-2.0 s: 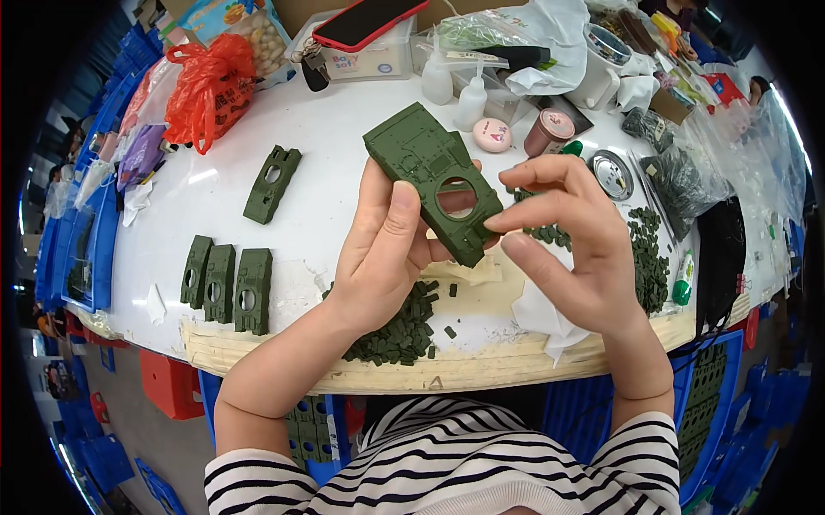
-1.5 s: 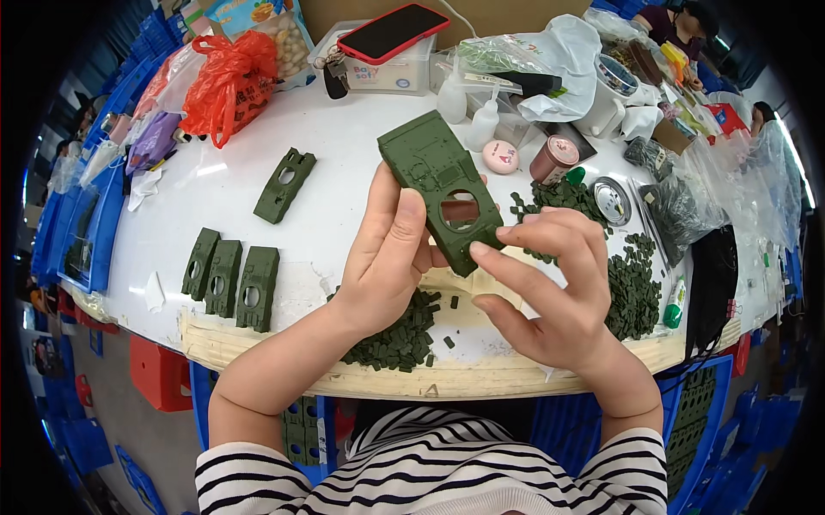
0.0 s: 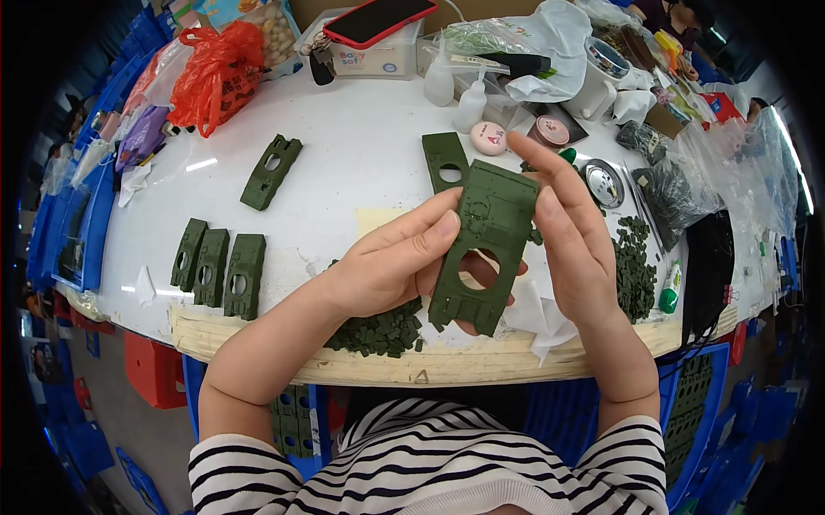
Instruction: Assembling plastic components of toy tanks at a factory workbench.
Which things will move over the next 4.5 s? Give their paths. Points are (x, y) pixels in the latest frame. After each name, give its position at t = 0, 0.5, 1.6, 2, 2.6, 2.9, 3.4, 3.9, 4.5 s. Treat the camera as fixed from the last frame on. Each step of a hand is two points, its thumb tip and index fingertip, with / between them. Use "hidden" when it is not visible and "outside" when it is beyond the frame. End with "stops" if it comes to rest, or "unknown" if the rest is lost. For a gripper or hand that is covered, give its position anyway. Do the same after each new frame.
green toy tank hull: (483, 247) (478, 235) (340, 204) (253, 272) (263, 264) stops
green toy tank hull: (271, 173) (271, 173) (271, 173) (271, 173) (271, 173) (272, 169) (374, 145) (381, 160) (399, 171)
left hand: (452, 206)/(500, 196) (449, 199)/(491, 184) (365, 250)/(327, 160) (277, 298)/(242, 250) (264, 202)/(234, 165) (272, 185)/(253, 133) (373, 178)/(363, 102) (380, 197)/(370, 121) (388, 208)/(391, 127)
right hand: (536, 198)/(512, 149) (526, 200)/(510, 156) (542, 176)/(532, 165) (534, 189)/(525, 188) (596, 143)/(593, 143) (580, 203)/(583, 195) (569, 222)/(574, 211) (567, 207)/(572, 200) (558, 182)/(549, 169)

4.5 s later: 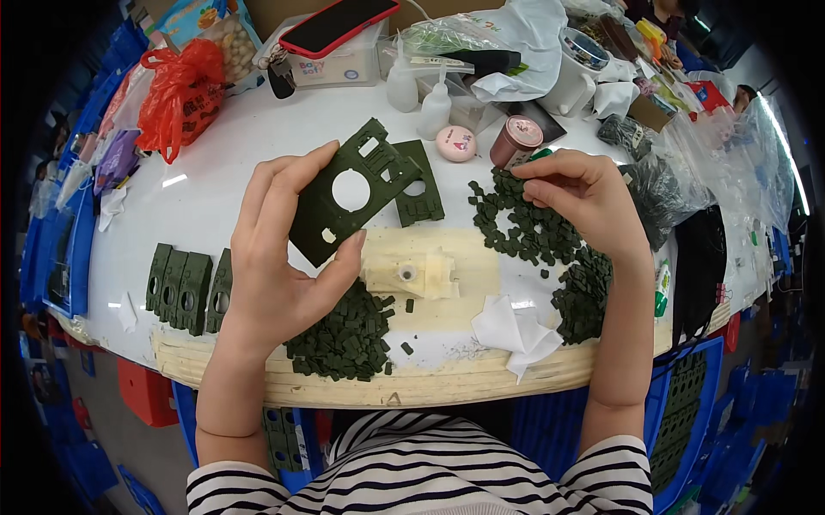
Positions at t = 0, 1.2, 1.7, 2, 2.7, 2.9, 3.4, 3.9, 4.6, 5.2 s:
green toy tank hull: (349, 193) (386, 237) (384, 264) (390, 264) (396, 307) (399, 322) (402, 323) stops
small rounded green plastic hatch: (530, 189) (502, 203) (475, 224) (471, 226) (452, 268) (438, 287) (431, 291) stops
left hand: (340, 234)/(333, 149) (389, 278)/(342, 154) (329, 207)/(398, 178) (347, 206)/(411, 188) (395, 244)/(439, 259) (411, 263)/(444, 279) (413, 268)/(443, 283) (415, 270)/(441, 278) (414, 269)/(443, 279) (416, 271)/(447, 281)
right hand: (531, 188)/(521, 174) (504, 203)/(498, 192) (486, 225)/(466, 205) (479, 223)/(462, 209) (461, 273)/(458, 263) (448, 297)/(451, 286) (443, 299)/(450, 291) (444, 296)/(458, 287) stops

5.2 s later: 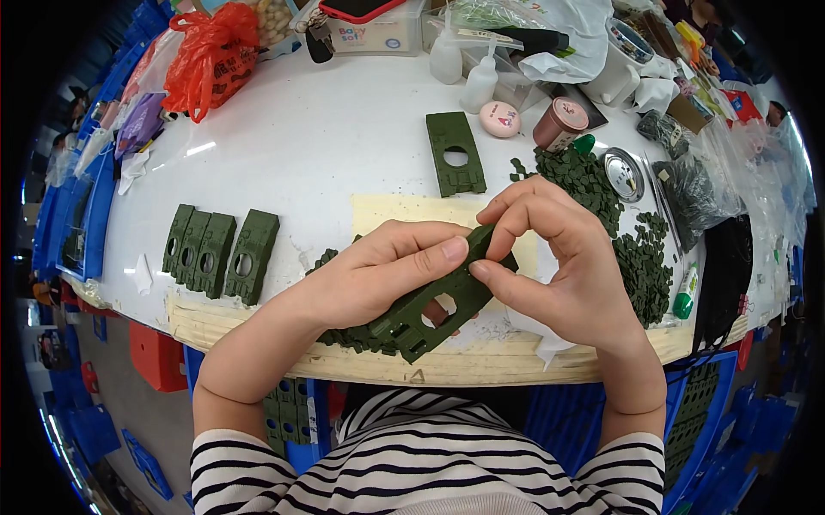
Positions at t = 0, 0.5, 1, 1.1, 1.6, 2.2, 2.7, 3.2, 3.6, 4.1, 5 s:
green toy tank hull: (441, 296) (389, 199) (399, 205) (398, 206) (398, 207) (389, 171) (382, 157) (419, 232) (450, 175) (439, 173) (487, 274)
small rectangular green plastic cover: (436, 325) (436, 325) (438, 325) (439, 326) (447, 305) (463, 263) (484, 235) (515, 220) (524, 191) (555, 169) (491, 240)
left hand: (460, 241)/(486, 257) (363, 129)/(439, 149) (369, 129)/(446, 150) (368, 130)/(447, 151) (362, 130)/(445, 147) (326, 121)/(412, 115) (311, 120)/(403, 108) (385, 147)/(459, 179) (328, 124)/(436, 127) (402, 181)/(415, 115) (476, 277)/(484, 204)
right hand: (486, 273)/(507, 261) (475, 307)/(484, 300) (447, 330)/(448, 318) (446, 329)/(447, 317) (446, 336)/(441, 325) (472, 271)/(457, 248) (493, 232)/(475, 225) (522, 218)/(505, 205) (532, 192)/(515, 184) (561, 181)/(550, 166) (495, 254)/(496, 246)

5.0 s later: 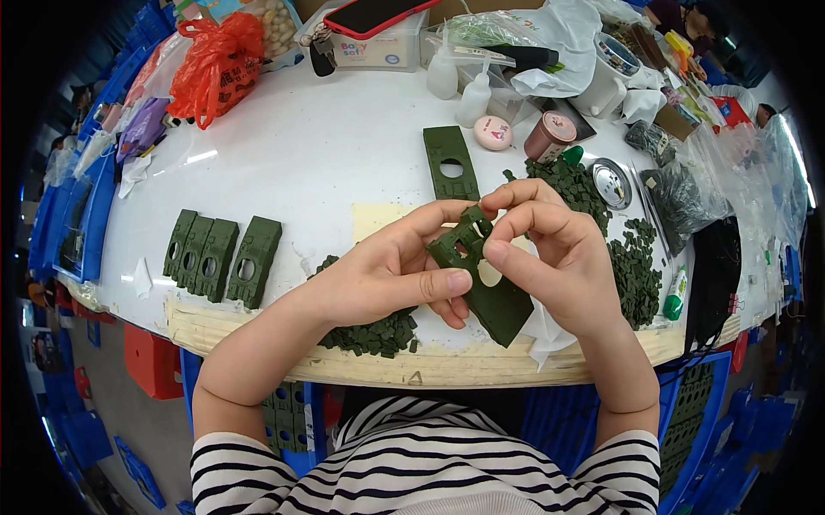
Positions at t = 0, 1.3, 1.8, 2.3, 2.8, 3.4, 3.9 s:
green toy tank hull: (482, 276) (478, 277) (482, 282) (438, 309) (437, 311) (427, 229) (413, 229)
small rectangular green plastic cover: (486, 242) (475, 254) (482, 252) hidden hidden hidden hidden
left hand: (472, 277)/(479, 212) (473, 292)/(488, 212) (470, 291)/(488, 216) (453, 252)/(500, 248) (455, 257)/(495, 258) (471, 292)/(468, 172) (448, 271)/(451, 177)
right hand: (489, 256)/(490, 249) (480, 267)/(492, 261) (488, 265)/(502, 257) (498, 273)/(488, 215) (484, 310)/(475, 222) (462, 290)/(492, 196) (614, 248)/(619, 245)

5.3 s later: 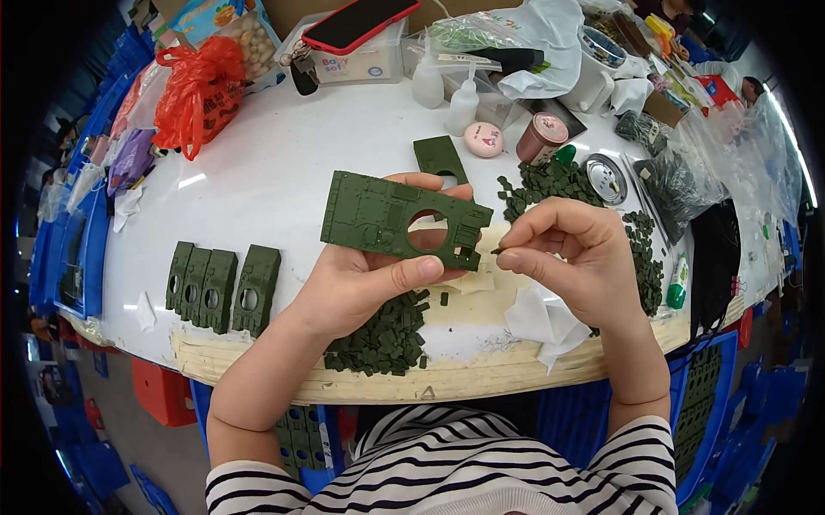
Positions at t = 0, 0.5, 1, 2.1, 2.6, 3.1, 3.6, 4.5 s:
green toy tank hull: (406, 220) (417, 225) (417, 226) (409, 215) (410, 217) (411, 220) (409, 225) (431, 236)
small narrow green plastic piece: (498, 251) (476, 266) (474, 266) (460, 255) hidden hidden hidden hidden
left hand: (445, 264)/(438, 172) (452, 271)/(448, 185) (454, 272)/(448, 188) (444, 253)/(441, 180) (442, 253)/(446, 182) (446, 269)/(443, 174) (449, 275)/(439, 174) (422, 256)/(474, 213)
right hand: (506, 255)/(505, 246) (491, 272)/(498, 264) (489, 272)/(498, 265) (486, 289)/(478, 260) (487, 305)/(478, 259) (490, 284)/(488, 254) (485, 274)/(487, 256) (491, 285)/(508, 262)

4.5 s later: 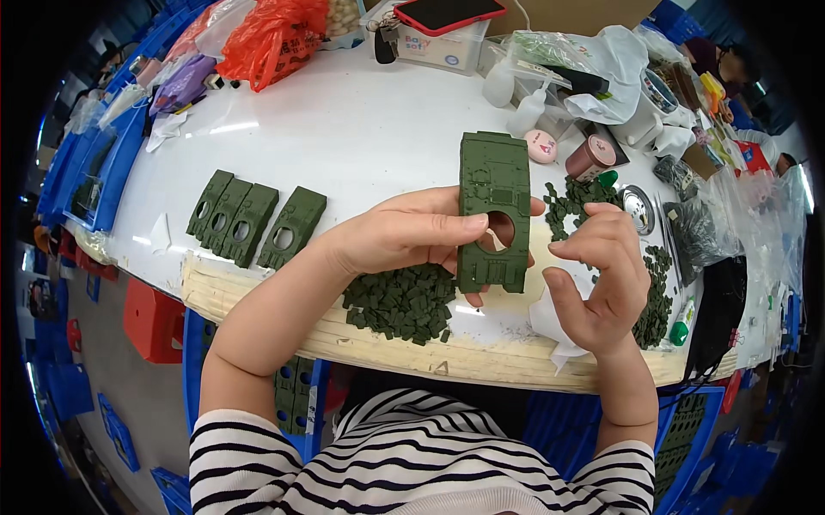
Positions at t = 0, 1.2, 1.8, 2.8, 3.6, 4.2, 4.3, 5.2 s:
green toy tank hull: (291, 229) (291, 229) (291, 229) (280, 220) (277, 226) (284, 217) (244, 240) (290, 445)
green toy tank hull: (494, 211) (527, 230) (341, 247) (311, 248) (311, 248) (310, 244) (273, 265) (304, 454)
green toy tank hull: (249, 225) (249, 225) (249, 225) (249, 225) (249, 225) (257, 207) (213, 226) (278, 441)
left hand: (496, 220)/(529, 205) (505, 300)/(511, 165) (348, 282)/(313, 249) (287, 239)/(249, 232) (280, 243)/(246, 231) (292, 251)/(262, 235) (257, 276)/(230, 258) (298, 463)/(293, 459)
right hand: (536, 269)/(557, 249) (593, 208)/(584, 210) (553, 230)/(540, 223) (551, 229)/(536, 224) (574, 204)/(559, 201) (568, 201)/(554, 196) (575, 194)/(562, 188) (561, 197)/(543, 191)

